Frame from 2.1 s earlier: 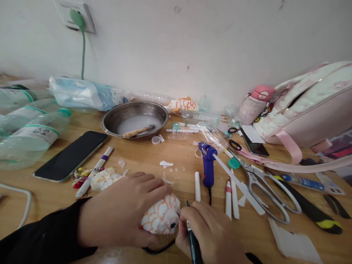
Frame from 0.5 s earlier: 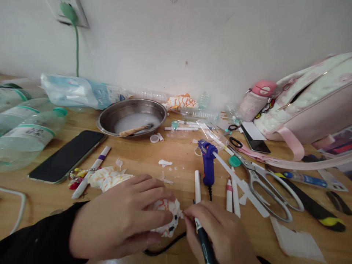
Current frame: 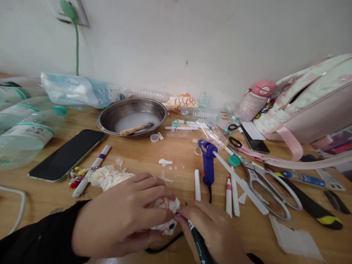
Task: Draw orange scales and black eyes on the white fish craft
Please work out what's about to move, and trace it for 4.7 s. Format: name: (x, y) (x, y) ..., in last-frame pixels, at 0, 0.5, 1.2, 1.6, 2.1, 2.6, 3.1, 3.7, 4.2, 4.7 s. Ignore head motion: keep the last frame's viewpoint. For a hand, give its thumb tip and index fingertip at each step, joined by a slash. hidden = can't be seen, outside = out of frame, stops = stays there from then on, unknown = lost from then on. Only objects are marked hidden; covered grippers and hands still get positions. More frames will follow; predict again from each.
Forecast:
white fish craft with orange scales: (142, 201) (142, 200) (142, 199) (140, 194) stops
black acrylic marker: (199, 241) (197, 244) (202, 246) (193, 246) (190, 242) (195, 241) (184, 241) (208, 241) (216, 241) (193, 245)
left hand: (162, 229)/(177, 221) (165, 227)/(171, 219) (161, 225)/(181, 214) (169, 218)/(179, 202) (169, 217)/(177, 204) (167, 216)/(176, 203) (166, 219)/(176, 204) (169, 216)/(176, 201) (168, 218)/(176, 204) (169, 220)/(180, 206)
right hand: (184, 213)/(178, 218) (194, 225)/(183, 230) (189, 218)/(184, 228) (181, 217)/(177, 214) (184, 211)/(176, 214) (193, 217)/(182, 216) (184, 212)/(176, 212) (202, 211)/(194, 222) (198, 215)/(194, 219) (185, 210)/(178, 213)

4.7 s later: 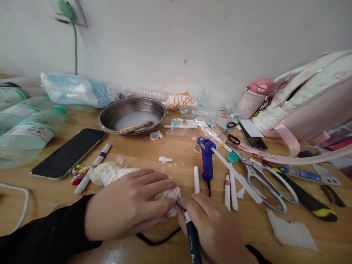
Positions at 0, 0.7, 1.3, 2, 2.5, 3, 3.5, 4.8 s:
white fish craft with orange scales: (140, 189) (140, 190) (141, 188) (138, 184) (147, 196) (141, 192) (141, 192) (142, 187)
black acrylic marker: (192, 236) (190, 235) (218, 226) (232, 241) (233, 245) (159, 241) stops
left hand: (169, 213)/(179, 200) (165, 212)/(178, 203) (166, 210)/(171, 202) (169, 225)/(183, 215) (150, 174)/(146, 184) (141, 156)/(141, 162) unknown
right hand: (184, 203)/(178, 207) (189, 209)/(178, 208) (205, 199)/(190, 195) (179, 226)/(169, 227) (194, 207)/(184, 187) (204, 195)/(194, 197) (198, 194)/(194, 204) (197, 212)/(194, 217)

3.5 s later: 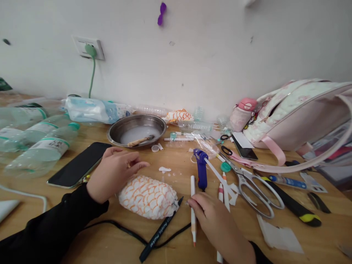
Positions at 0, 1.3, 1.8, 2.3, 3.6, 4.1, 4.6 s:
white fish craft with orange scales: (144, 196) (144, 193) (152, 178) (153, 180) (147, 179) stops
white tissue sheet: (241, 140) (241, 140) (241, 140) (241, 140) (224, 221) (193, 258) (188, 237)
right hand: (193, 200)/(190, 209) (192, 216)/(189, 220) (184, 258)/outside (254, 178)/(262, 200) outside/(256, 258) unknown

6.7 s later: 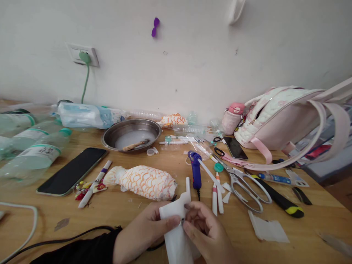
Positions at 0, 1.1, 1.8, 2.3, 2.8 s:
white tissue sheet: (178, 230) (176, 224) (184, 220) (194, 224) (193, 244)
left hand: (188, 219)/(184, 222) (179, 221)/(172, 221) (169, 195)/(162, 207) (173, 231)/(180, 216) (171, 242)/(183, 255)

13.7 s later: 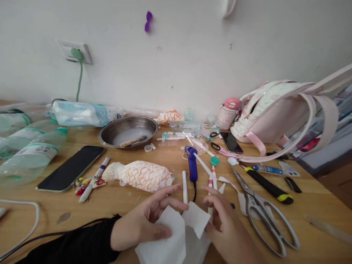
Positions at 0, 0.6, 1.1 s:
white tissue sheet: (173, 238) (168, 229) (185, 224)
white tissue offcut: (196, 224) (232, 168) (229, 168)
left hand: (173, 237)/(180, 187) (172, 218)/(178, 190) outside/(174, 187)
right hand: (205, 216)/(199, 206) (239, 190)/(239, 177) (190, 228)/(182, 226)

